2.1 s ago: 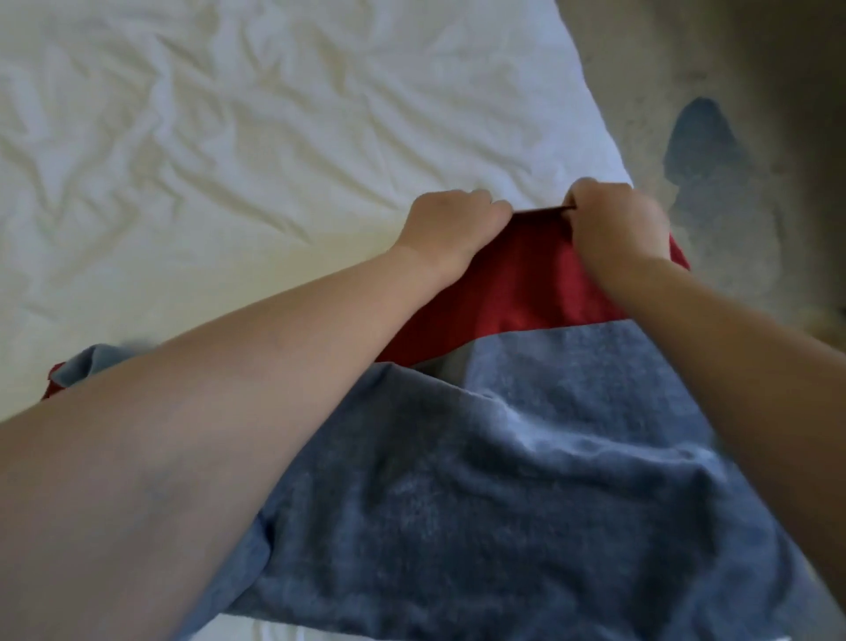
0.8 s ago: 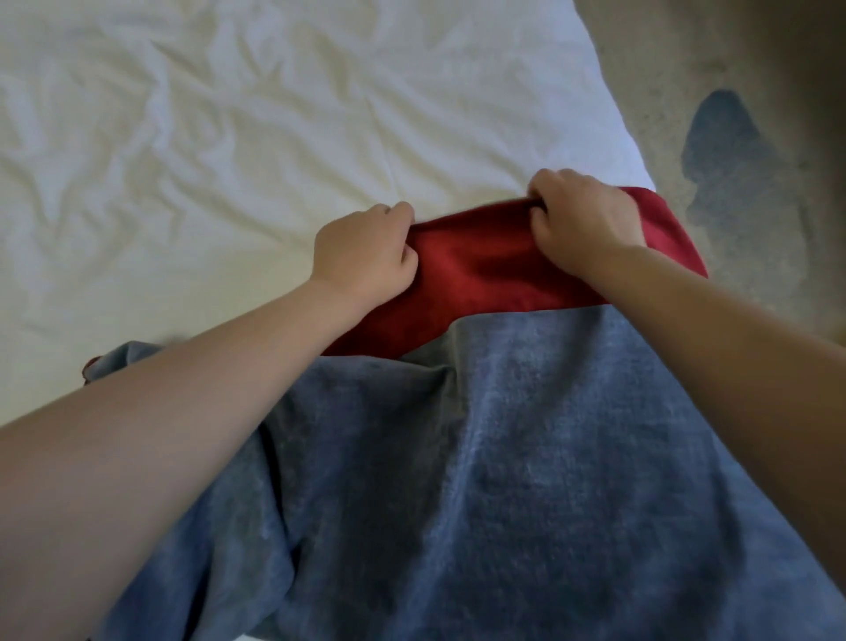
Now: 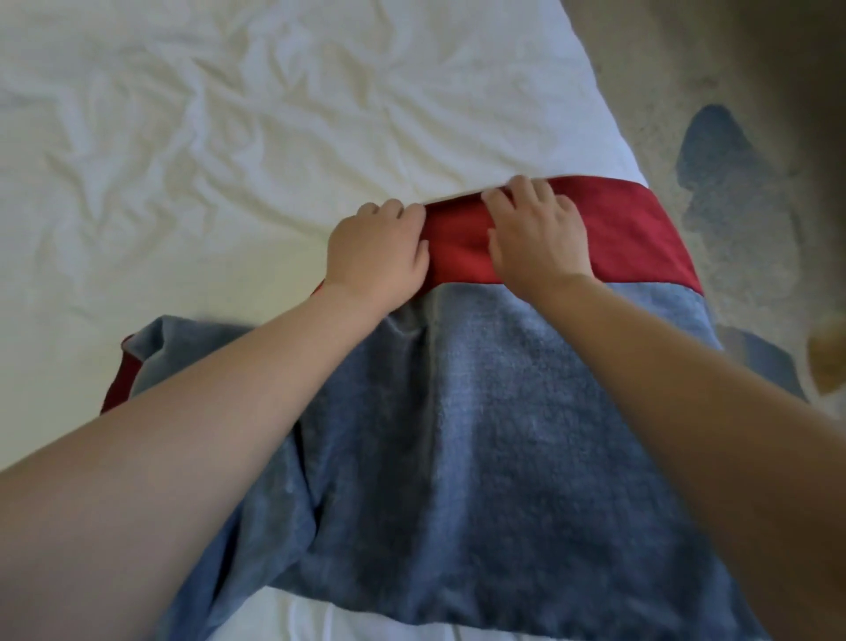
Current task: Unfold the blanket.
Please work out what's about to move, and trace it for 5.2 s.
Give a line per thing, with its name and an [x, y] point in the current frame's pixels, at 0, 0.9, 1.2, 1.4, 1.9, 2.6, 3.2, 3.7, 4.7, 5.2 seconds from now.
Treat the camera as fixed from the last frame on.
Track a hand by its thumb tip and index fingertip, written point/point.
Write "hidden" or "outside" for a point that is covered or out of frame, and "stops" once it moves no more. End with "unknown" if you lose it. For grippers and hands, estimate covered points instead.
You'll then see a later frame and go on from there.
blue-gray blanket with red stripe: [410, 423] [351, 464] [342, 468] [332, 484] [341, 564] [260, 603] [82, 568] [2, 496] [219, 502] [208, 478]
left hand: [421, 237]/[412, 214] [435, 616]/[417, 588] [369, 595]/[374, 585] [390, 616]/[392, 600] outside outside/[218, 609] outside/[16, 524] outside [146, 437]/[182, 404] [87, 380]/[102, 376]
right hand: [502, 228]/[498, 200] [583, 617]/[588, 587] [558, 623]/[558, 598] [622, 638]/[592, 610] outside [342, 624]/[341, 577] [115, 544]/[57, 496] outside [283, 392]/[283, 387] [286, 301]/[277, 295]

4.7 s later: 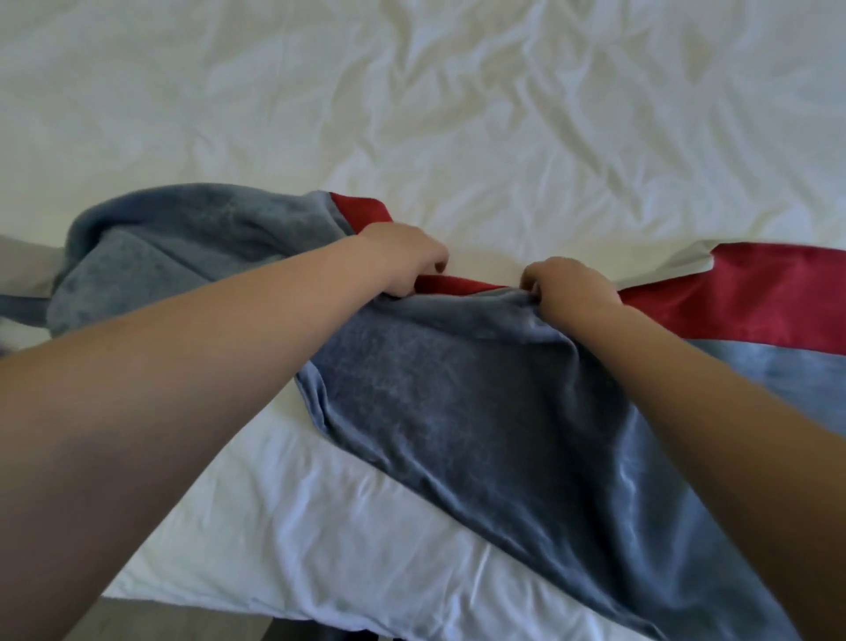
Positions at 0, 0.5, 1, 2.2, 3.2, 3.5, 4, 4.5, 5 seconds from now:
blue-gray blanket with red stripe: [443, 363] [452, 339] [443, 315] [435, 318] [299, 310] [294, 354] [292, 391] [254, 406] [237, 410]
left hand: [412, 281]/[439, 268] [386, 209]/[390, 212] [406, 153]/[424, 133] [465, 178]/[447, 162] [237, 405]/[252, 393] [215, 472]/[235, 453] [196, 508]/[214, 492] [162, 501]/[155, 468] [55, 305]/[66, 289]
right hand: [542, 296]/[527, 293] [589, 220]/[568, 212] [610, 205]/[599, 181] [497, 198]/[509, 177] [361, 446]/[353, 428] [335, 499]/[331, 473] [354, 535]/[348, 518] [253, 494]/[268, 460] [155, 312]/[151, 275]

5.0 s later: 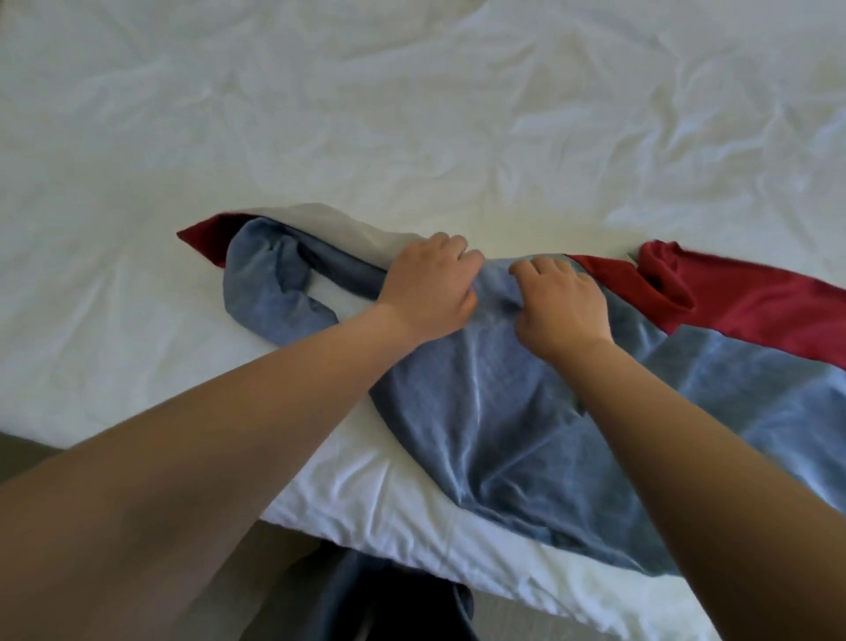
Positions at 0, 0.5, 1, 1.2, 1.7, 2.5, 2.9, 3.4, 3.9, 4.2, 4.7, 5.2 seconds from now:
blue-gray blanket with red stripe: [582, 397] [564, 397] [578, 387] [568, 378] [468, 325] [446, 335] [458, 315] [472, 308] [473, 305] [454, 275] [474, 289] [474, 289]
left hand: [467, 280]/[463, 268] [431, 264]/[444, 254] [434, 239]/[436, 244] [401, 198]/[403, 201] [170, 97]/[179, 92] [358, 253]/[373, 230] [256, 185]/[265, 187] [369, 188]/[382, 197] [388, 206]/[386, 205] [351, 120]/[347, 121] [381, 110]/[385, 83] [429, 164]/[443, 134]
right hand: [525, 302]/[518, 270] [513, 311]/[498, 264] [530, 299]/[519, 278] [525, 295]/[515, 272] [444, 242]/[433, 231] [437, 249]/[426, 235] [442, 241]/[432, 232] [461, 232]/[449, 210] [502, 208]/[493, 201] [491, 160]/[477, 132] [522, 167]/[537, 147] [470, 166]/[485, 146]

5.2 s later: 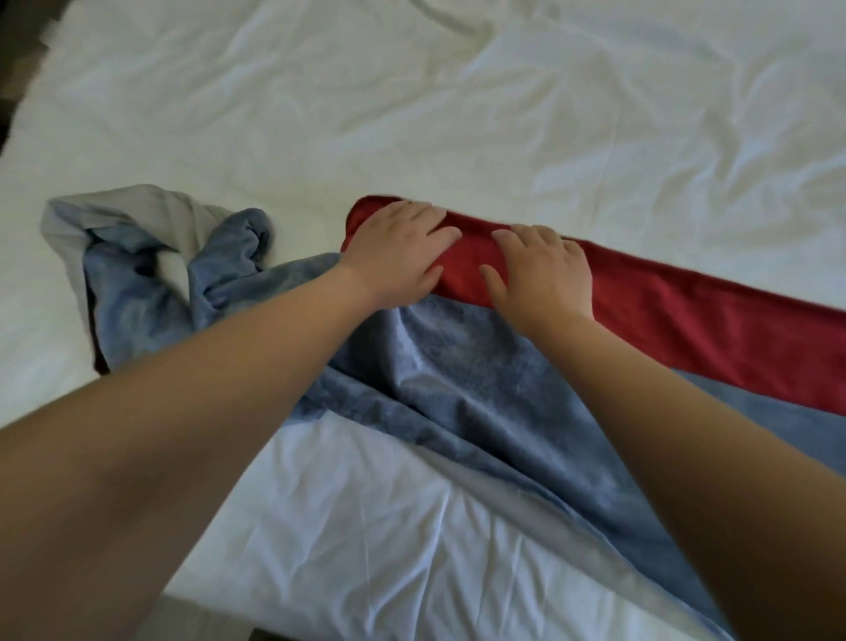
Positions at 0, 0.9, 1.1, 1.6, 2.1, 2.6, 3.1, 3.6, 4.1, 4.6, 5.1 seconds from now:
blue-gray blanket with red stripe: [502, 377] [454, 365] [450, 400] [445, 454] [391, 464] [254, 395] [82, 303] [201, 298] [242, 288] [185, 265] [82, 252]
left hand: [439, 267]/[453, 227] [325, 412]/[328, 394] [305, 443]/[316, 432] [278, 501]/[303, 482] [173, 442]/[177, 380] [71, 366]/[71, 379] outside [44, 266]/[46, 242] [85, 243]/[94, 239] [12, 222]/[24, 225] outside
right hand: [486, 264]/[502, 234] [425, 445]/[426, 429] [394, 530]/[392, 516] [342, 547]/[373, 549] [227, 443]/[246, 428] [157, 378]/[155, 360] outside [124, 274]/[132, 247] [214, 271]/[216, 228] [168, 249]/[182, 245] [35, 202]/[80, 228]

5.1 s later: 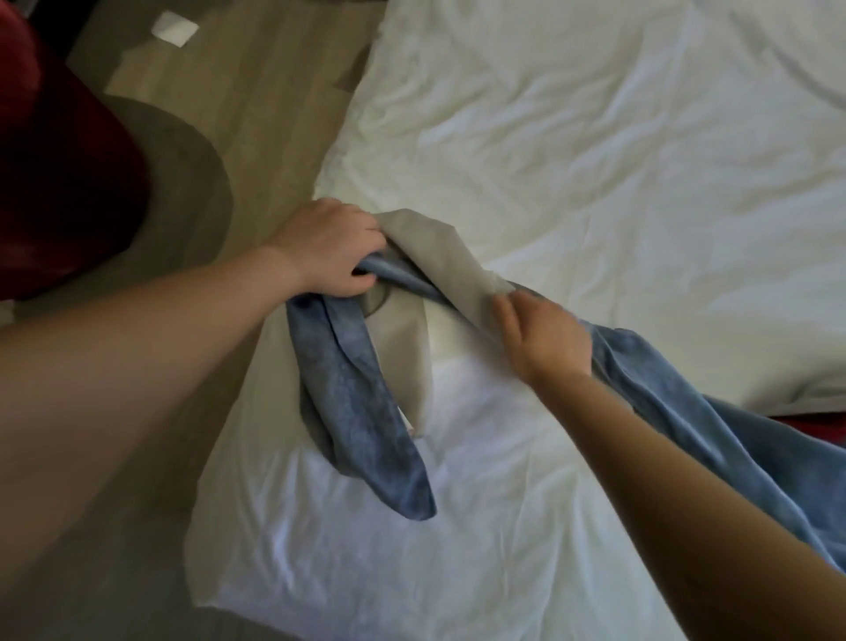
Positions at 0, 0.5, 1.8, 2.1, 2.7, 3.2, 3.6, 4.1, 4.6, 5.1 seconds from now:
blue-gray blanket with red stripe: [621, 370] [599, 359] [633, 371] [639, 427] [665, 493] [716, 502] [588, 484] [548, 424] [539, 410] [607, 417]
left hand: [370, 271]/[370, 252] [324, 305]/[336, 235] [436, 314]/[471, 305] [440, 429]/[423, 408] outside [419, 488]/[428, 473] [351, 370]/[356, 368] [334, 231]/[343, 230] [362, 230]/[379, 226] [439, 242]/[449, 230]
right hand: [498, 293]/[509, 316] [472, 281]/[485, 270] [538, 324]/[521, 315] [522, 433]/[516, 421] outside [644, 523]/[629, 477] [629, 420]/[623, 369] [569, 317]/[564, 301] [551, 276]/[548, 280] [577, 283]/[589, 247]

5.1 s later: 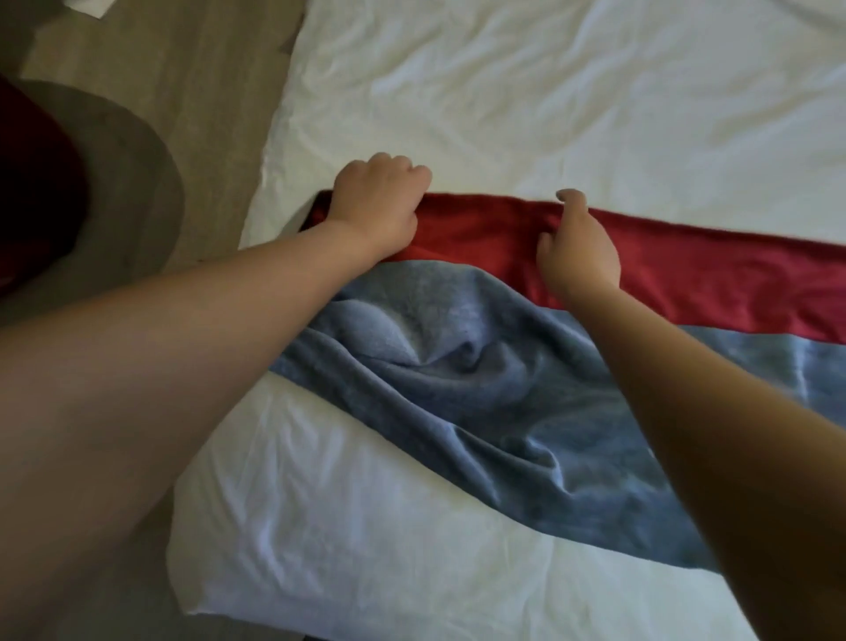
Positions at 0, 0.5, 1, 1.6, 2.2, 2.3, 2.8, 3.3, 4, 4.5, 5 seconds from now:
blue-gray blanket with red stripe: [555, 370] [555, 370] [645, 373] [624, 380] [594, 388] [589, 389] [603, 412] [537, 379] [422, 371] [442, 365] [457, 381]
left hand: [402, 200]/[413, 187] [550, 548]/[536, 521] [511, 516]/[518, 513] [499, 517]/[494, 530] [363, 598]/[387, 583] [363, 601]/[389, 581] [324, 544]/[345, 516] [246, 401]/[265, 378] [154, 474]/[158, 479] [162, 431]/[189, 432] [256, 212]/[282, 179]
right hand: [554, 233]/[565, 193] [596, 521]/[608, 515] [638, 564]/[632, 542] [641, 594]/[640, 574] outside outside outside [263, 366]/[260, 358] [229, 204]/[239, 200] [296, 205]/[291, 179] [391, 199]/[386, 171]

